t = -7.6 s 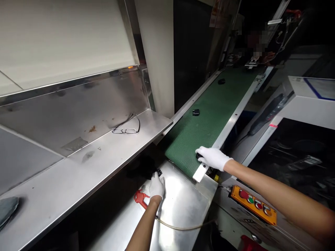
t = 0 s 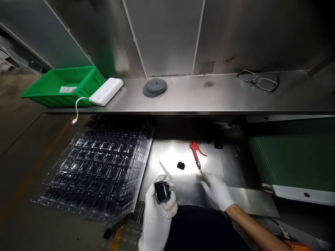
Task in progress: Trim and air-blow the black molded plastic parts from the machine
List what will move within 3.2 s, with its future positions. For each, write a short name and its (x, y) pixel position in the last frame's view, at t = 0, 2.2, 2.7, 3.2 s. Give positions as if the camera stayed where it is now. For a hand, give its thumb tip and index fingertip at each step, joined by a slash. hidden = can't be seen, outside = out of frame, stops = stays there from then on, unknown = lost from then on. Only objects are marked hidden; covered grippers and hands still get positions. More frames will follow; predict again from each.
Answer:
black molded plastic part: (162, 192) (161, 207) (167, 198) (173, 189)
white-handled trimming knife: hidden (176, 202) (181, 194) hidden
left hand: (159, 180)/(167, 179) (154, 202)/(167, 189) unknown
right hand: (203, 181)/(202, 175) (176, 204)/(176, 209) (181, 196)/(174, 198) (185, 192)/(177, 193)

